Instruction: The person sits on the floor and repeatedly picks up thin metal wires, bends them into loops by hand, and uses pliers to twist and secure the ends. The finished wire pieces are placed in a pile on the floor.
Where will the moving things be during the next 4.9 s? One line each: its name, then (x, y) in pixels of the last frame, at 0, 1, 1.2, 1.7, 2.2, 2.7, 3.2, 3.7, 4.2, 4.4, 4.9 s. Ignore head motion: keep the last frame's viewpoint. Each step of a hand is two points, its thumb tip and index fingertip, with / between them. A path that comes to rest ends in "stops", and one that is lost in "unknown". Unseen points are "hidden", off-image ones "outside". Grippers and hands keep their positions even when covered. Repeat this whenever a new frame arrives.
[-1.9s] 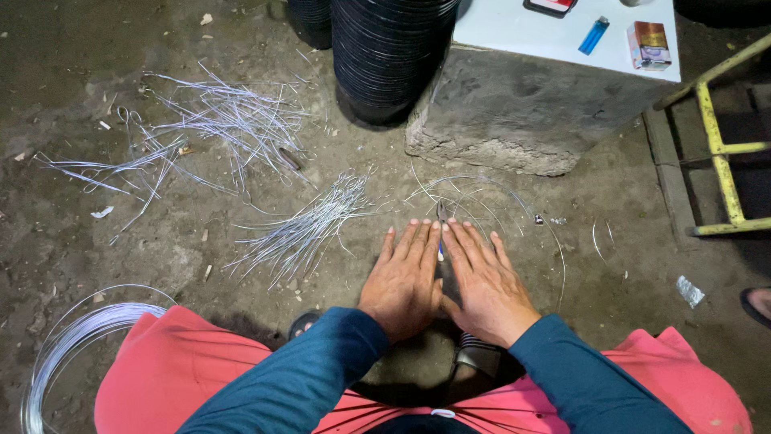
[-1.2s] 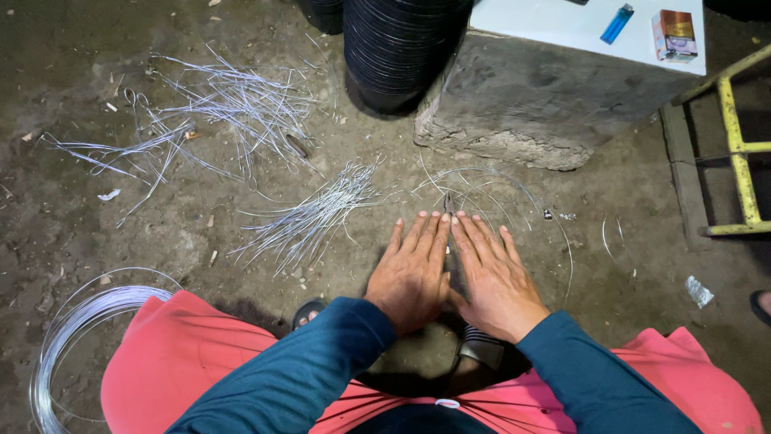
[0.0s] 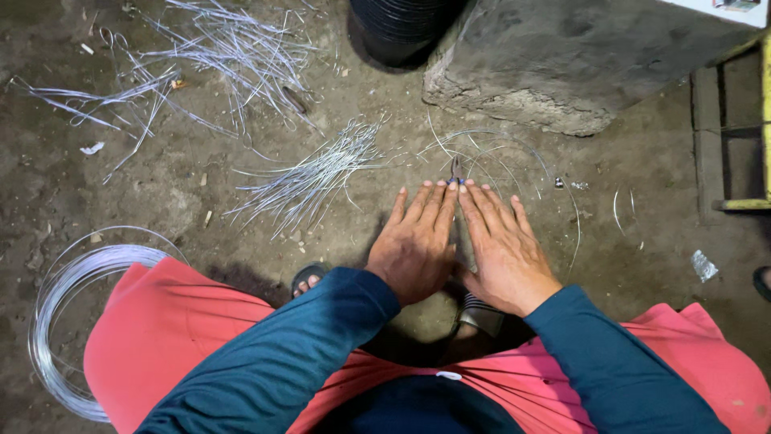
short thin wire piece: hidden hidden hidden hidden hidden hidden hidden (437, 143) (429, 117) (433, 111) (427, 159)
left hand: (453, 250)/(450, 186) (171, 276)/(138, 243) (198, 319)/(169, 299) (285, 387)/(267, 374) (309, 381)/(296, 370) (194, 349)/(181, 340) (333, 208)/(331, 191) (362, 158)/(358, 155) (383, 137)/(383, 139) (385, 117)/(384, 112) (414, 135)/(412, 122)
right hand: (460, 272)/(465, 190) (594, 239)/(611, 203) (580, 247)/(593, 220) (542, 251)/(548, 237) (551, 301)/(552, 293) (512, 219)/(515, 219) (434, 157)/(440, 156) (435, 140)/(434, 136) (433, 113)/(430, 105) (433, 107)/(429, 95) (431, 160)/(425, 156)

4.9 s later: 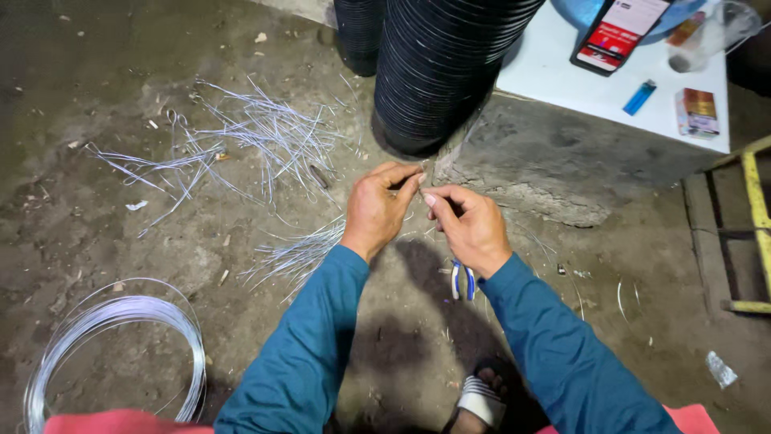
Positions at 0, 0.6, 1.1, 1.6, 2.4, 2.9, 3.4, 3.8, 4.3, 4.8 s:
long wire strands with a looped end: (419, 183) (473, 194) (485, 212) (437, 269) (481, 244) (481, 248) (474, 242) (462, 245) (457, 252) (424, 268)
short thin wire piece: (428, 199) (481, 186) (499, 200) (486, 220) (542, 196) (540, 192) (534, 192) (532, 198) (529, 219) (470, 250)
left hand: (419, 178)/(418, 168) (467, 186)/(464, 172) (479, 221)/(495, 195) (472, 234)/(481, 232) (451, 281)/(472, 276) (455, 284)/(478, 273) (440, 278)/(462, 274) (423, 276)/(443, 276) (417, 282)/(431, 282) (449, 272)/(451, 259)
right hand: (430, 199)/(426, 196) (485, 190)/(483, 193) (497, 214)/(487, 210) (492, 220)/(487, 219) (533, 197)/(528, 195) (539, 191)/(564, 167) (530, 192)/(552, 170) (531, 197)/(541, 180) (514, 225)/(509, 227) (464, 252)/(462, 255)

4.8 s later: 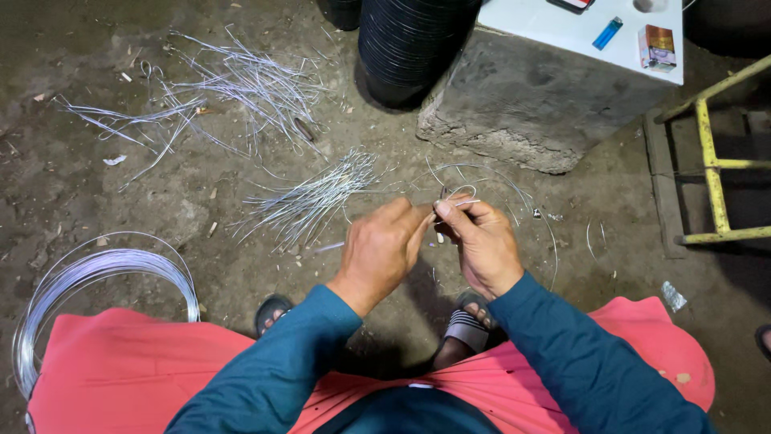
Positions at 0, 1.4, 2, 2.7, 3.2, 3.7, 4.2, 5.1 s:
long wire strands with a looped end: (404, 225) (398, 231) (399, 239) (399, 246) (396, 241) (400, 251) (396, 255) (398, 257)
short thin wire piece: (448, 205) (436, 225) (425, 237) (431, 247) (424, 236) (429, 247) (430, 261) (432, 246)
left hand: (427, 224)/(429, 211) (416, 235)/(419, 232) (416, 239)/(417, 229) (417, 252)/(419, 247) (413, 235)/(412, 225) (418, 256)/(420, 249) (412, 263)/(414, 260) (418, 255)/(419, 244)
right hand: (443, 208)/(442, 211) (450, 232)/(449, 221) (433, 254)/(432, 243) (436, 252)/(430, 252) (431, 247)/(425, 244) (439, 244)/(442, 239) (435, 256)/(429, 258) (442, 247)/(444, 245)

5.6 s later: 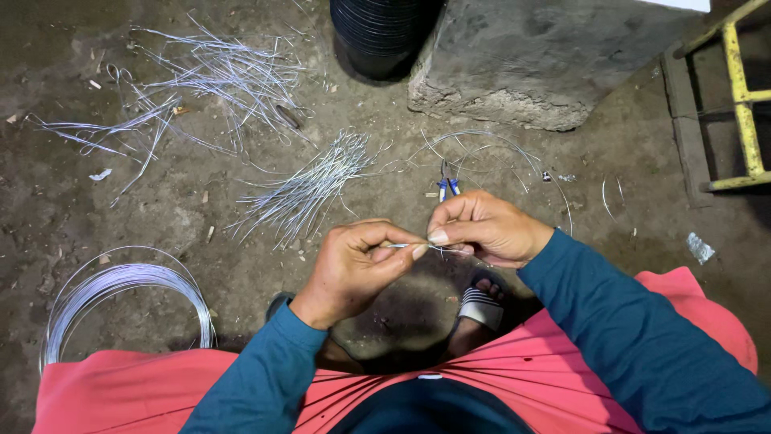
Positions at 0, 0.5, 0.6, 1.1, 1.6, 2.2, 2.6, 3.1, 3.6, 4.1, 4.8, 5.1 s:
long wire strands with a looped end: (395, 245) (389, 234) (387, 235) (388, 241) (396, 255) (391, 241) (391, 248) (390, 251) (386, 248) (399, 263) (391, 248) (399, 262)
short thin wire piece: (434, 247) (419, 227) (418, 226) (413, 229) (432, 253) (422, 236) (422, 246) (426, 248) (420, 242) (433, 260) (422, 244) (428, 258)
left hand: (416, 255)/(419, 248) (403, 236)/(404, 225) (403, 235)/(403, 223) (404, 239)/(404, 225) (413, 261)/(414, 253) (410, 245)/(413, 244) (411, 255)/(411, 247) (412, 255)/(414, 253) (415, 248)/(417, 254) (420, 270)/(422, 263) (410, 254)/(410, 246) (412, 275)/(412, 265)
right hand: (439, 237)/(436, 243) (429, 236)/(421, 240) (430, 236)/(421, 241) (425, 238)/(428, 231) (432, 245)/(434, 248) (430, 246)/(429, 228) (432, 252)/(433, 240) (440, 265)/(435, 249) (425, 254)/(427, 239) (438, 253)/(441, 267) (431, 249)/(432, 238) (435, 265)/(438, 264)

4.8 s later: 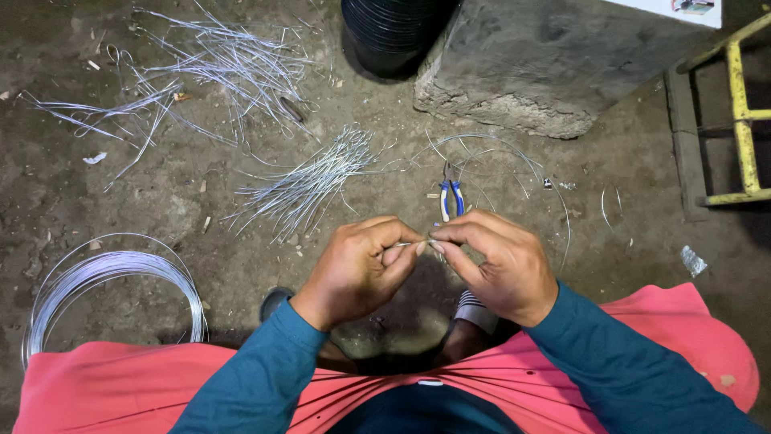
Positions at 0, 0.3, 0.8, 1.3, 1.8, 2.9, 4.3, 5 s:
blue and white handled pliers: (449, 189) (449, 189) (449, 189) (449, 189) (449, 189) (446, 192) (417, 231) (416, 235)
long wire strands with a looped end: (399, 245) (405, 259) (402, 269) (358, 256) (325, 181) (377, 109) (461, 125) (443, 119)
short thin wire piece: (430, 242) (435, 256) (439, 260) (441, 254) hidden hidden hidden hidden
left hand: (417, 251)/(418, 243) (419, 273)/(419, 263) (422, 282)/(425, 272) (409, 264)/(413, 256) (397, 242)/(408, 225) (354, 208)/(350, 195) (368, 214)/(365, 206) (364, 214)/(367, 207)
right hand: (439, 247)/(441, 236) (441, 264)/(443, 262) (446, 273)/(452, 282) (449, 263)/(451, 258) (417, 240)/(410, 242) (436, 209)/(452, 208) (414, 253)/(414, 242) (416, 259)/(420, 249)

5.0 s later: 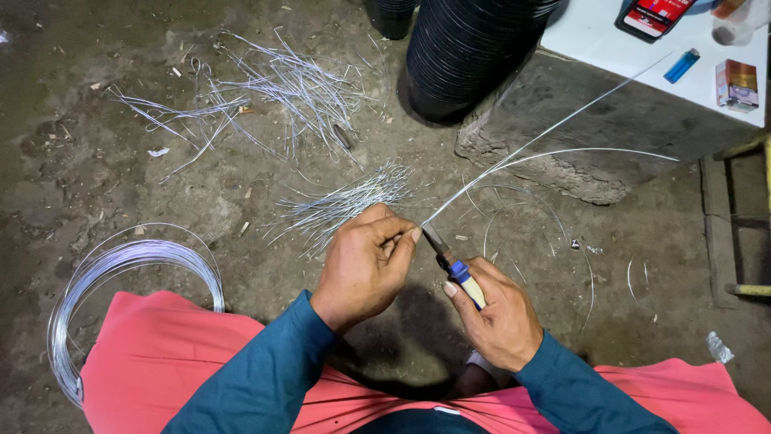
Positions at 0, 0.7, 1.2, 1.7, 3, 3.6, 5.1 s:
blue and white handled pliers: (454, 266) (458, 271) (459, 275) (462, 276) (465, 279) (446, 266) (477, 241)
long wire strands with a looped end: (500, 166) (505, 162) (501, 165) (504, 164) (496, 171) (414, 157) (354, 186)
left hand: (414, 237)/(416, 232) (421, 238)/(425, 242) (419, 242)/(431, 249) (417, 245)/(429, 251) (423, 249)/(434, 265) (416, 238)/(429, 235) (421, 244)/(430, 246)
right hand: (449, 289)/(454, 280) (451, 289)/(451, 278) (449, 288)/(450, 273) (450, 286)/(452, 272) (451, 283)/(454, 277) (445, 283)/(454, 283) (448, 271)/(466, 269)

